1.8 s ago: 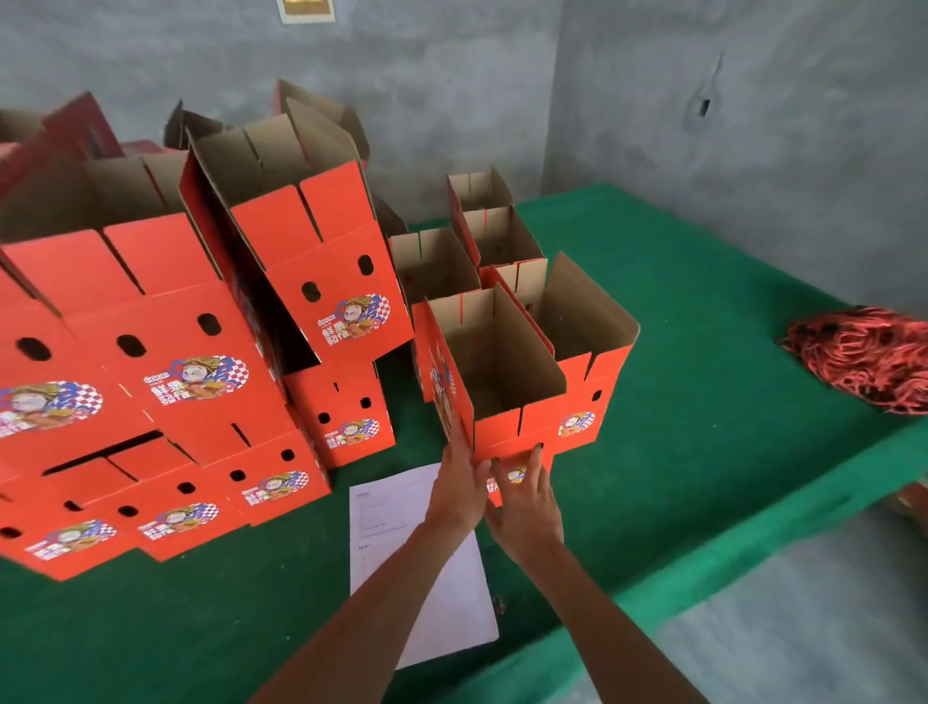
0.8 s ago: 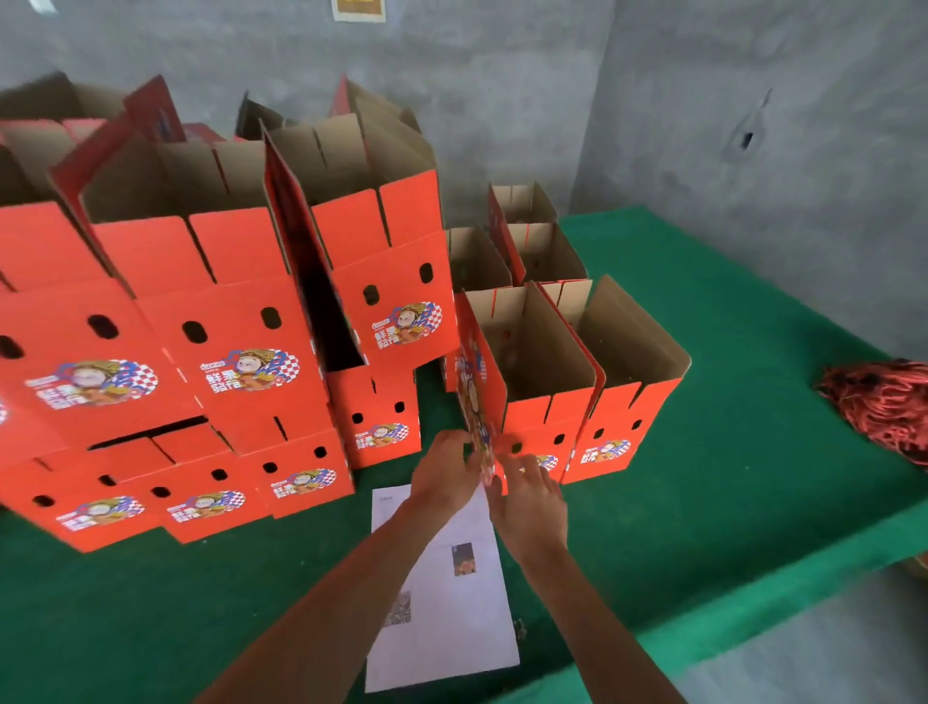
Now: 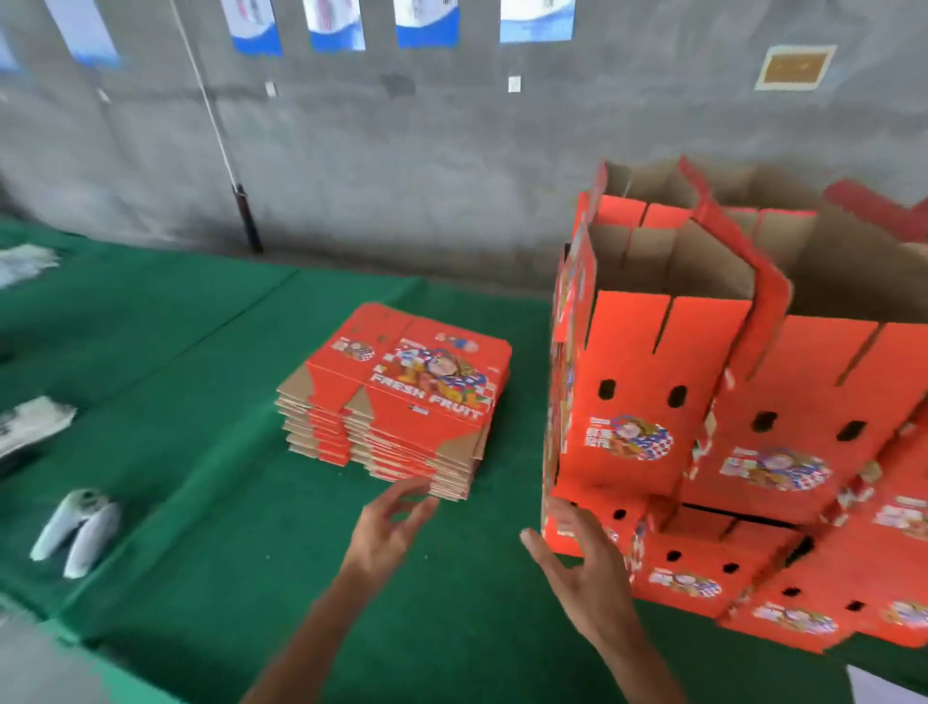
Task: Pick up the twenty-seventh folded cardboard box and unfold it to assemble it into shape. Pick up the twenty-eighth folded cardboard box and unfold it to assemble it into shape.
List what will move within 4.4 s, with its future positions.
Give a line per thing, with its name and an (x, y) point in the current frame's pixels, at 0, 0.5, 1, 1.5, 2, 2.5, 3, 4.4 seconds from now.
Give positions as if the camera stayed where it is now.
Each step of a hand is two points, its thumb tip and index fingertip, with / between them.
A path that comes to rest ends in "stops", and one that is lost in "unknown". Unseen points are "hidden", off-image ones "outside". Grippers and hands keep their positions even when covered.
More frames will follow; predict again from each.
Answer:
red cardboard fruit box: (406, 377) (406, 377) (395, 369) (403, 351) (311, 373) (509, 538) (718, 645) (802, 703)
left hand: (435, 500)/(432, 486) (347, 395)/(326, 373) (328, 392)/(315, 374) (302, 359)/(298, 355) (90, 306)/(105, 326) (299, 437)/(322, 410) (574, 500)/(582, 477) (729, 555)/(689, 531)
right hand: (528, 533)/(544, 496) (435, 428)/(460, 414) (437, 429)/(460, 430) (443, 402)/(454, 384) (443, 310)/(453, 286) (711, 451)/(690, 415) outside outside

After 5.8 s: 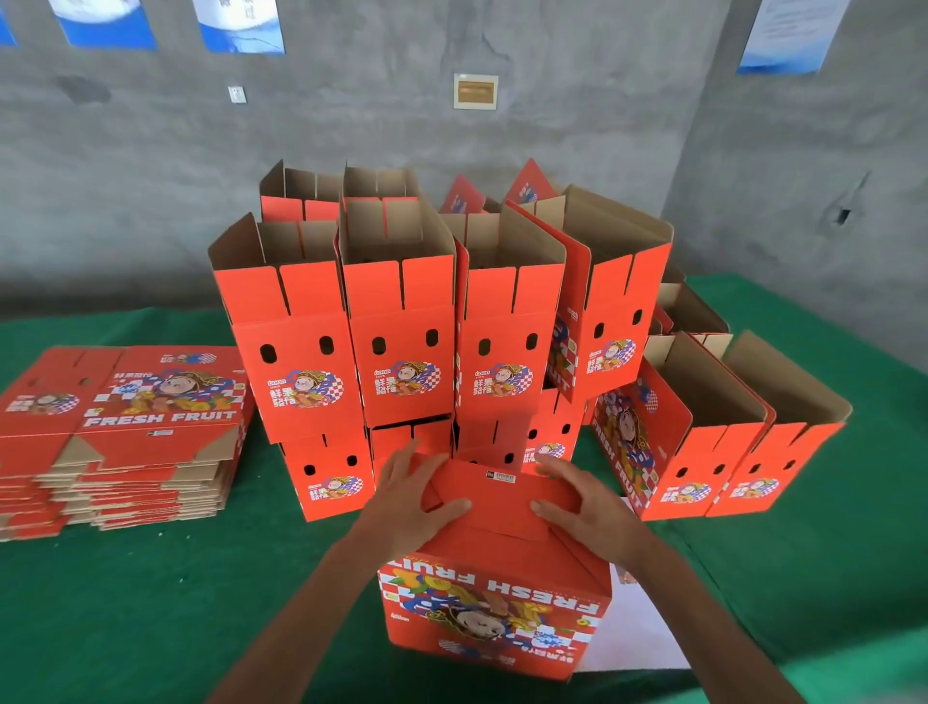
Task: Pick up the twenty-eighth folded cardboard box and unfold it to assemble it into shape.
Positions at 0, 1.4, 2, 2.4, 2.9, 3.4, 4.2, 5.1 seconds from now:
red cardboard fruit box: (496, 563) (492, 579) (545, 555) (804, 583) outside outside (781, 499) (781, 499)
left hand: (468, 495)/(448, 451) (434, 453)/(411, 471) (466, 483)/(470, 490) (656, 474)/(687, 517) (743, 532)/(763, 534) (828, 492)/(843, 498) (683, 513)/(680, 497) (134, 440)/(142, 441)
right hand: (533, 501)/(529, 464) (587, 527)/(590, 601) (632, 527)/(632, 500) (642, 594)/(655, 535) (721, 637)/(748, 595) (800, 582)/(821, 543) (861, 490)/(863, 474) (208, 459)/(221, 452)

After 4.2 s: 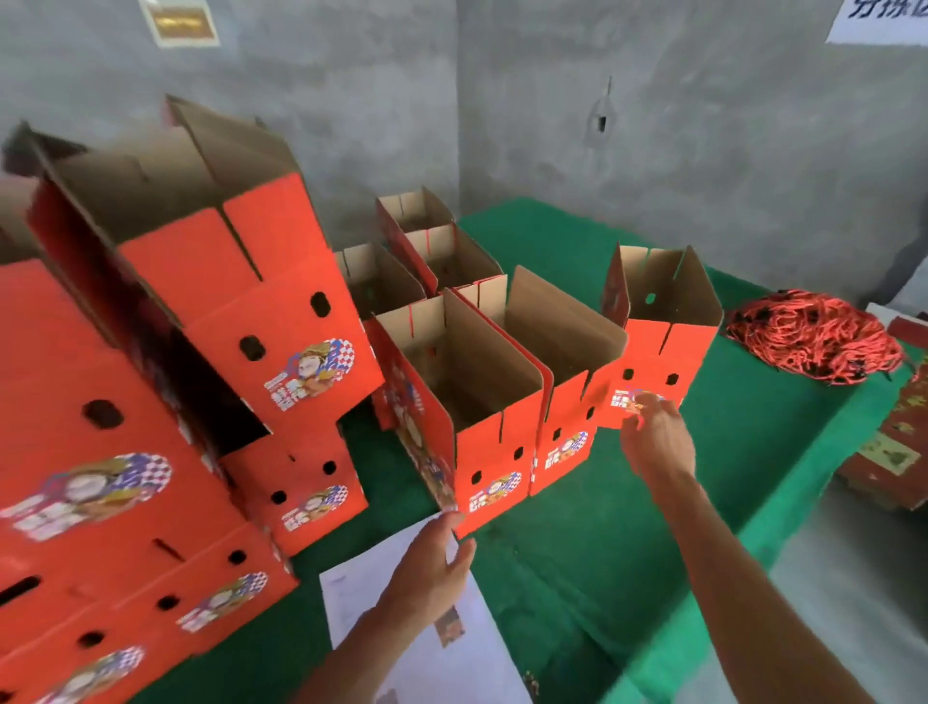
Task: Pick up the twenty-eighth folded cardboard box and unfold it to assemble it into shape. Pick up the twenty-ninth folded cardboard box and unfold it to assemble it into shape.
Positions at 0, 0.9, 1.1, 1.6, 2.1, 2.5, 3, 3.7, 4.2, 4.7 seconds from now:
left hand: (471, 536)/(469, 510) outside outside outside unknown
right hand: (642, 422)/(640, 399) outside outside outside outside unknown

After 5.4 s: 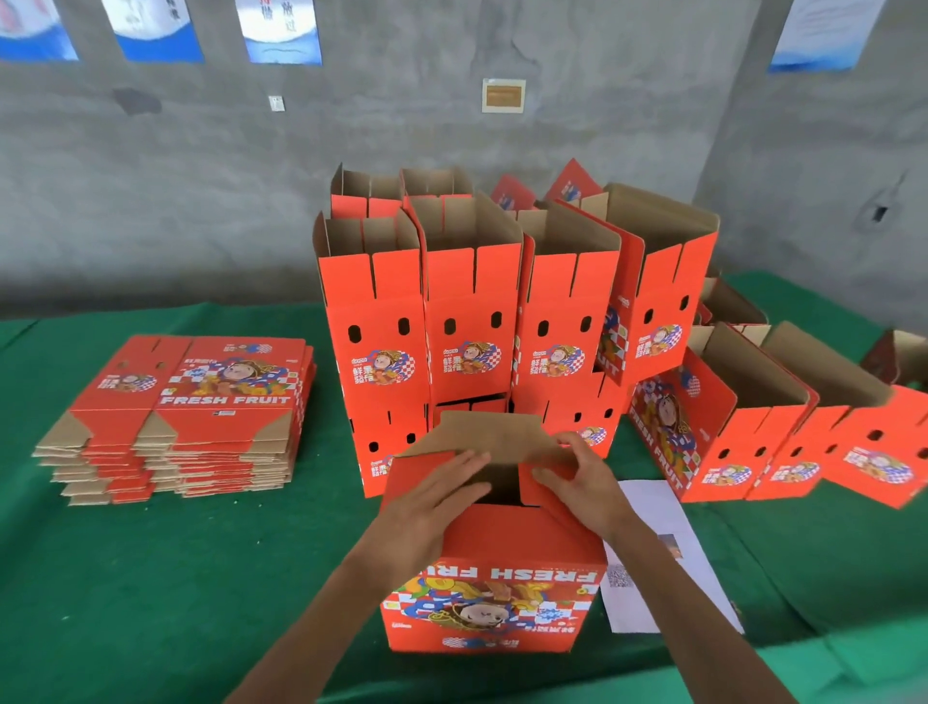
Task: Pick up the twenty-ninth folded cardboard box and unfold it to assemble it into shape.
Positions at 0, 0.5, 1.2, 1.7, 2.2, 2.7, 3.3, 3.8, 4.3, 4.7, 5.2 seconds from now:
red cardboard fruit box: (490, 540) (489, 548) (492, 552) (486, 559) (533, 529) (858, 530) outside outside outside stops
left hand: (433, 512)/(483, 482) (450, 456)/(443, 460) (453, 467)/(437, 452) (449, 471)/(429, 456) (447, 439)/(447, 462) (742, 537)/(742, 492) (912, 581)/(917, 531) (819, 554)/(828, 517) (756, 516)/(752, 496) (577, 468)/(571, 451) (201, 475)/(188, 467)
right hand: (534, 468)/(544, 445) (522, 467)/(520, 463) (556, 439)/(554, 472) (567, 518)/(573, 570) (609, 470)/(601, 483) (736, 579)/(743, 508) (864, 612)/(888, 568) (895, 552)/(903, 512) (875, 523)/(902, 511) (690, 477)/(706, 463) (316, 471)/(342, 446)

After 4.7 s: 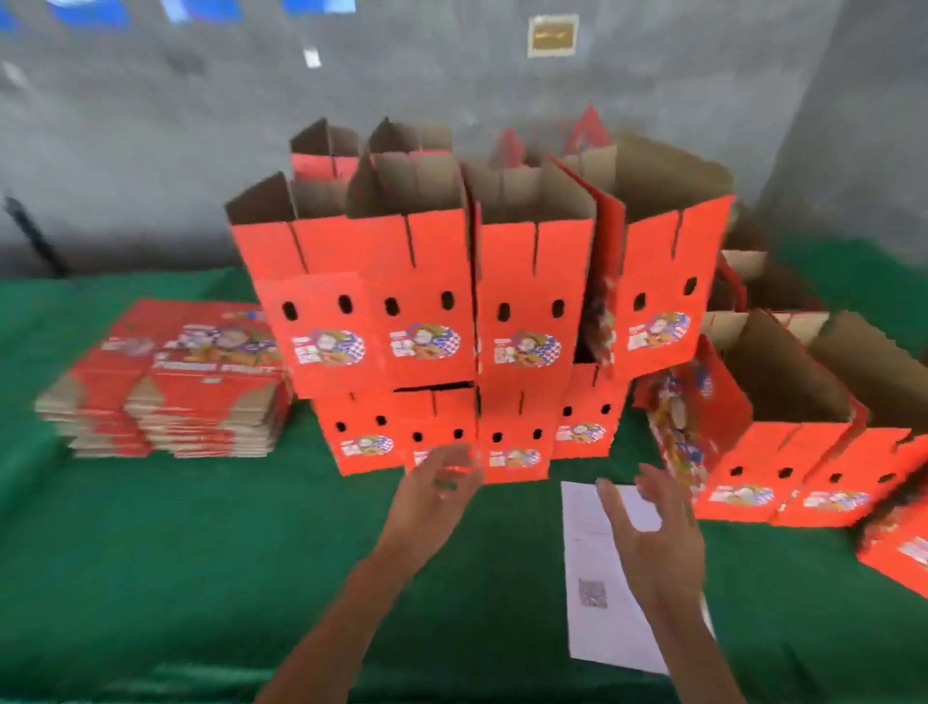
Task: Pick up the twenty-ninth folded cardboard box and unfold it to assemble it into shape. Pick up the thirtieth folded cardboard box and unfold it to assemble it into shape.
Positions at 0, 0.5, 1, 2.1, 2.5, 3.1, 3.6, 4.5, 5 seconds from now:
red cardboard fruit box: (174, 360) (174, 360) (174, 360) (143, 351) (97, 347) (55, 455) (309, 525) (380, 517) (372, 513)
left hand: (480, 471)/(475, 451) (54, 471)/(45, 461) (22, 410)/(12, 409) (42, 384)/(24, 390) outside outside (65, 445)/(97, 432) (247, 511)/(279, 471) (157, 455)/(223, 465)
right hand: (606, 490)/(637, 470) (183, 468)/(227, 438) (154, 399)/(188, 393) (173, 395)/(204, 373) (116, 320)/(131, 297) (100, 355)/(100, 370) (394, 431)/(390, 455) (475, 448)/(486, 424) (465, 470)/(460, 449)

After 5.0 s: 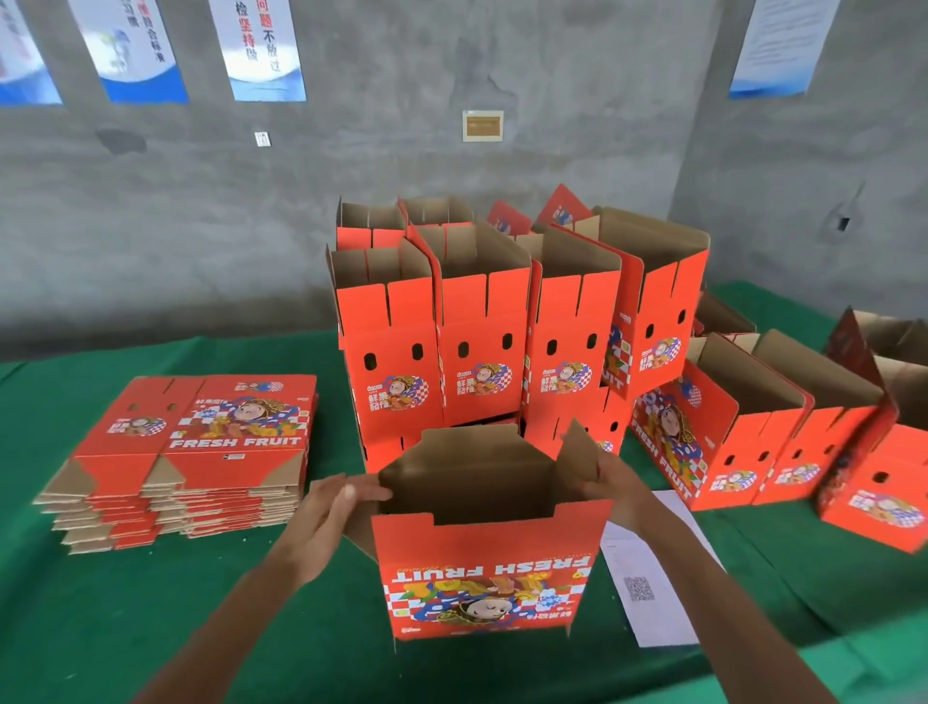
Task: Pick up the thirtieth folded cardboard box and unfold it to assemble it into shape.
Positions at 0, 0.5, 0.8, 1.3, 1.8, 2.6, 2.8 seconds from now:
left hand: (348, 480)/(385, 491) (405, 513)/(388, 448) (417, 512)/(416, 455) (391, 500)/(370, 435) (422, 497)/(430, 482) (437, 486)/(438, 485) (458, 505)/(428, 458)
right hand: (583, 482)/(571, 466) (578, 490)/(573, 489) (561, 489)/(551, 441) (535, 502)/(533, 448) (551, 439)/(544, 464) (527, 482)/(550, 477) (511, 492)/(548, 476)

